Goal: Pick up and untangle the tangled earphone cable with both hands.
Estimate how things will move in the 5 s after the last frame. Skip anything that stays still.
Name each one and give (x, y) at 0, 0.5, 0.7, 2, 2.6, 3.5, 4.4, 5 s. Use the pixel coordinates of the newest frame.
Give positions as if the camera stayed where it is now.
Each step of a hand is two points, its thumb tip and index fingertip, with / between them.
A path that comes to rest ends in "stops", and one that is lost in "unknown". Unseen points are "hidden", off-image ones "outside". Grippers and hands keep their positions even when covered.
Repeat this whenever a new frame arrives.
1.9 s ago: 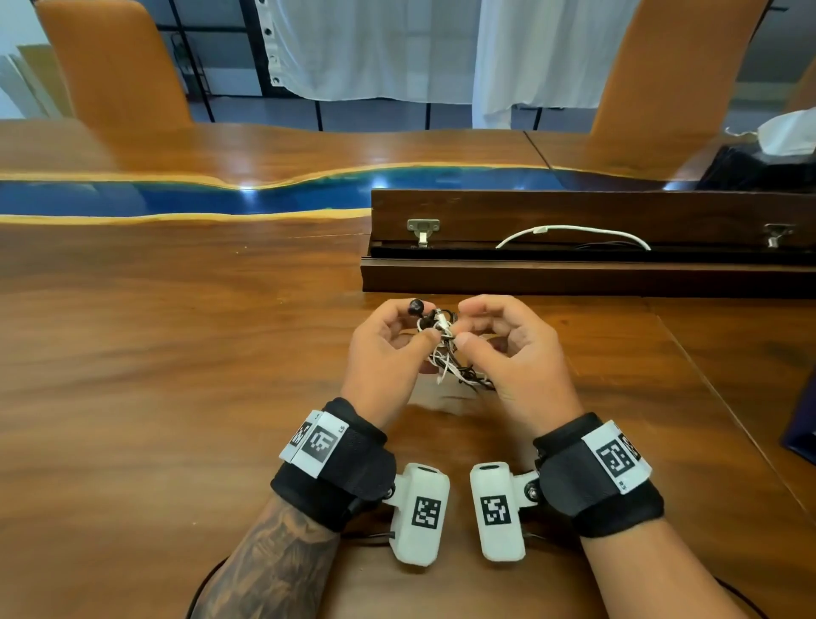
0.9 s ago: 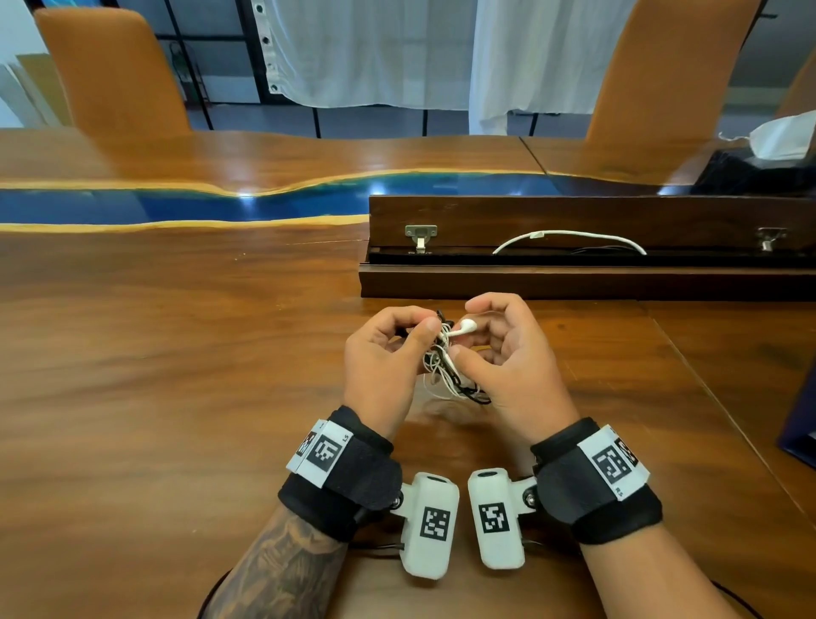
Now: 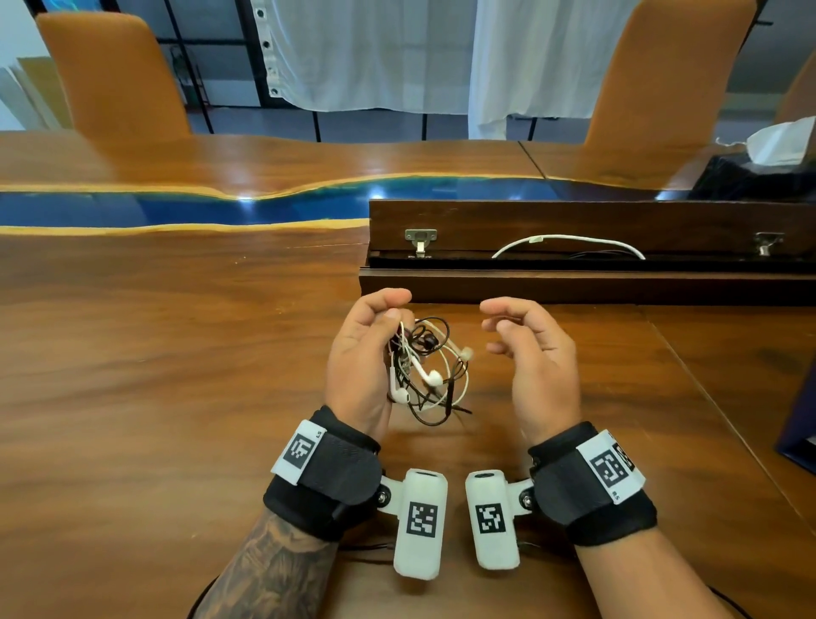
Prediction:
tangled black and white earphones: (427, 365) (453, 365) (448, 359) (439, 355) (448, 372) (402, 335) (435, 334) (438, 334)
left hand: (392, 316)/(407, 298) (435, 354)/(428, 291) (441, 349)/(446, 314) (402, 309)/(413, 306) (437, 342)/(436, 300) (393, 323)/(400, 309) (422, 322)/(430, 310) (421, 325)/(431, 315)
right hand: (503, 319)/(484, 305) (468, 337)/(466, 321) (471, 339)/(465, 326) (465, 335)/(470, 305) (489, 315)/(482, 312) (538, 302)/(527, 290) (490, 318)/(508, 299) (477, 325)/(473, 318)

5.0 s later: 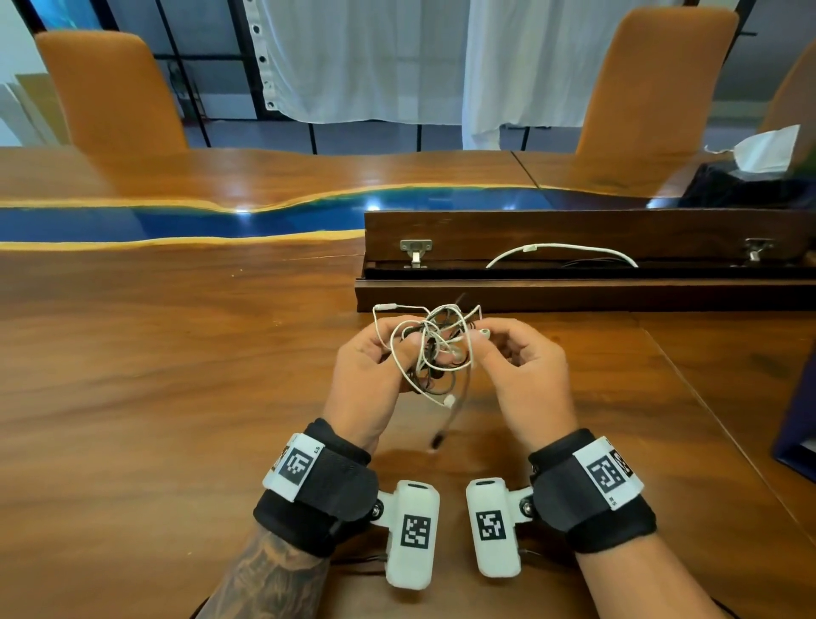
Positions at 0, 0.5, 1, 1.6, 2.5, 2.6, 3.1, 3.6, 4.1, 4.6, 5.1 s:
tangled black and white earphones: (433, 346) (374, 328) (401, 339) (441, 349) (450, 345) (450, 346) (454, 358) (453, 354) (451, 363) stops
left hand: (417, 336)/(426, 327) (342, 317)/(340, 302) (374, 316)/(378, 304) (384, 318)/(391, 297) (397, 325)/(410, 334) (390, 323)/(406, 333) (411, 329)/(422, 333) (401, 332)/(413, 331) (424, 342)/(429, 337) (411, 340)/(430, 338) (412, 349)/(420, 322)
right hand: (472, 336)/(468, 330) (601, 301)/(592, 302) (545, 313)/(532, 299) (472, 339)/(466, 334) (501, 331)/(494, 338) (508, 330)/(499, 339) (494, 316)/(470, 322) (484, 334)/(469, 329) (452, 354)/(463, 336) (464, 342)/(463, 315) (468, 348)/(469, 341)

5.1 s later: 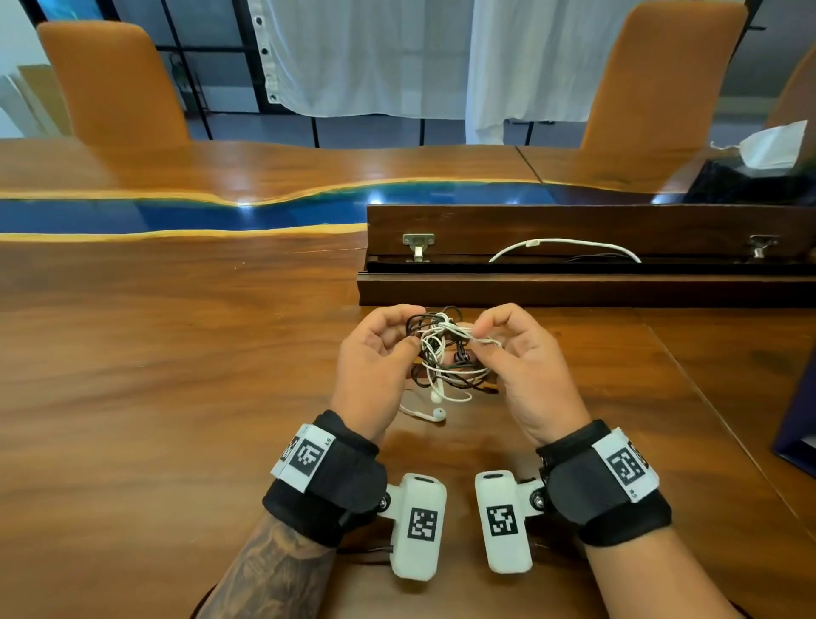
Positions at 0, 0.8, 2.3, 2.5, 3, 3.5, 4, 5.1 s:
tangled black and white earphones: (447, 352) (448, 348) (451, 342) (449, 340) (448, 342) (441, 349) (432, 331) (455, 379)
left hand: (414, 341)/(423, 314) (436, 351)/(425, 312) (426, 336)/(425, 316) (425, 333)/(425, 314) (431, 339)/(430, 319) (428, 326)/(435, 327) (397, 315)/(398, 318) (450, 368)/(458, 340)
right hand: (470, 340)/(472, 333) (460, 341)/(458, 317) (474, 329)/(459, 328) (468, 325)/(462, 334) (461, 338)/(463, 335) (455, 344)/(450, 325) (488, 314)/(480, 320) (522, 301)/(509, 293)

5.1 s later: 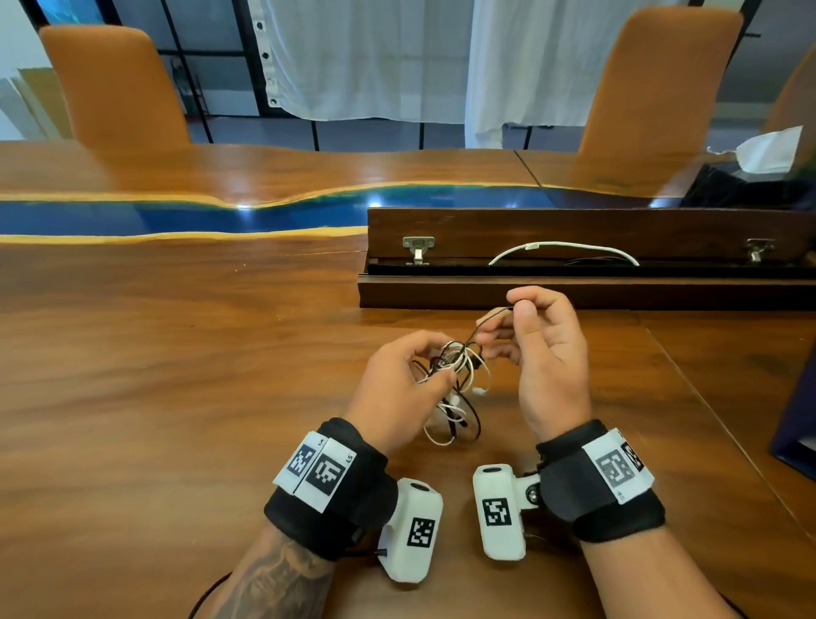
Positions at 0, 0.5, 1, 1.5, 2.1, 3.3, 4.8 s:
tangled black and white earphones: (455, 380) (445, 355) (439, 350) (434, 366) (445, 361) (457, 361) (461, 353)
left hand: (450, 370)/(459, 341) (418, 337)/(435, 330) (414, 324)/(440, 327) (416, 321)/(438, 314) (435, 329)/(448, 326) (436, 332)/(440, 334) (446, 343)/(435, 335)
right hand: (522, 303)/(509, 295) (508, 316)/(506, 293) (466, 336)/(460, 320) (463, 337)/(459, 336) (463, 341)/(460, 331) (470, 331)/(461, 332) (482, 326)/(476, 317)

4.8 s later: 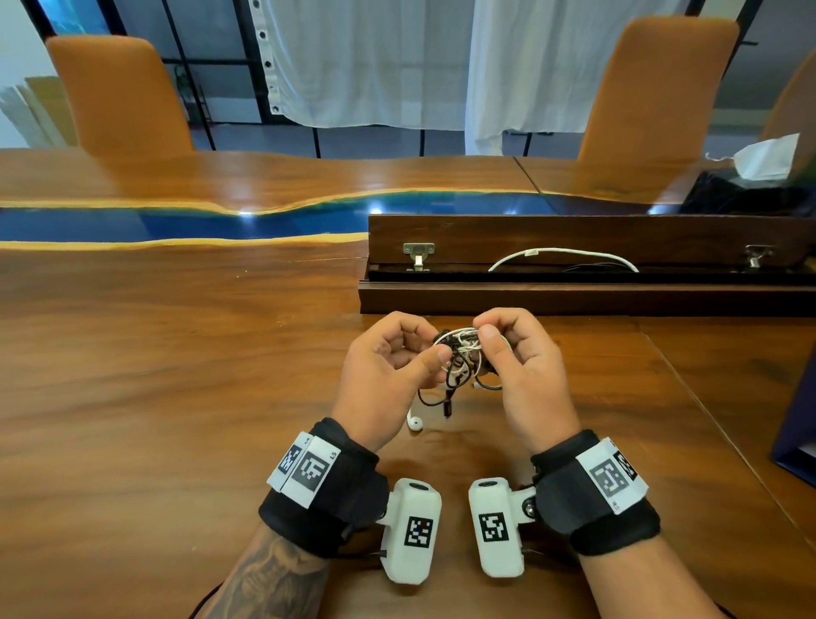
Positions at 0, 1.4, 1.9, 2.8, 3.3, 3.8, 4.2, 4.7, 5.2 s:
tangled black and white earphones: (460, 360) (458, 341) (455, 347) (447, 357) (456, 350) (451, 340) (460, 337) (450, 360) (454, 387)
left hand: (446, 349)/(435, 341) (447, 349)/(436, 330) (439, 346)/(444, 321) (428, 339)/(442, 312) (444, 346)/(435, 341) (431, 342)/(435, 348) (412, 331)/(421, 344) (414, 329)/(423, 337) (449, 338)/(434, 340)
right hand: (482, 333)/(475, 323) (463, 348)/(467, 333) (465, 343)/(473, 323) (454, 354)/(449, 338) (453, 354)/(466, 352) (450, 357)/(456, 356) (475, 335)/(480, 338) (477, 343)/(487, 317) (451, 349)/(454, 349)

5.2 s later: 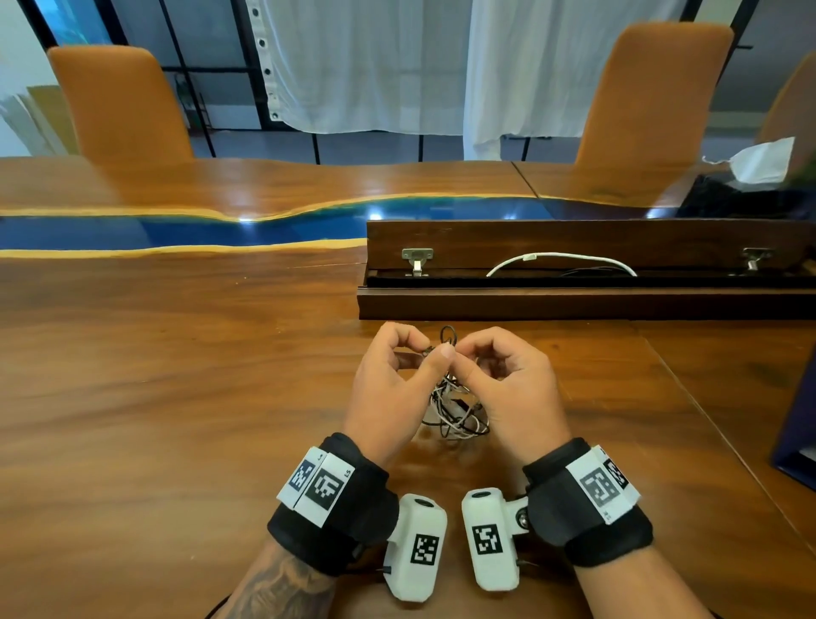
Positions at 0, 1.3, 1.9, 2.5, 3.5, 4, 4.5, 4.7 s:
tangled black and white earphones: (453, 393) (439, 381) (439, 376) (439, 377) (445, 386) (441, 382) stops
left hand: (447, 344)/(432, 347) (420, 346)/(425, 334) (425, 348)/(426, 325) (432, 352)/(432, 323) (429, 348)/(441, 315) (411, 353)/(445, 332) (435, 353)/(436, 317) (438, 360)/(452, 333)
right hand: (449, 355)/(452, 355) (451, 359)/(448, 342) (455, 353)/(450, 341) (463, 349)/(468, 339) (481, 331)/(476, 330) (479, 340)/(474, 323) (455, 355)/(460, 337) (452, 363)/(463, 345)

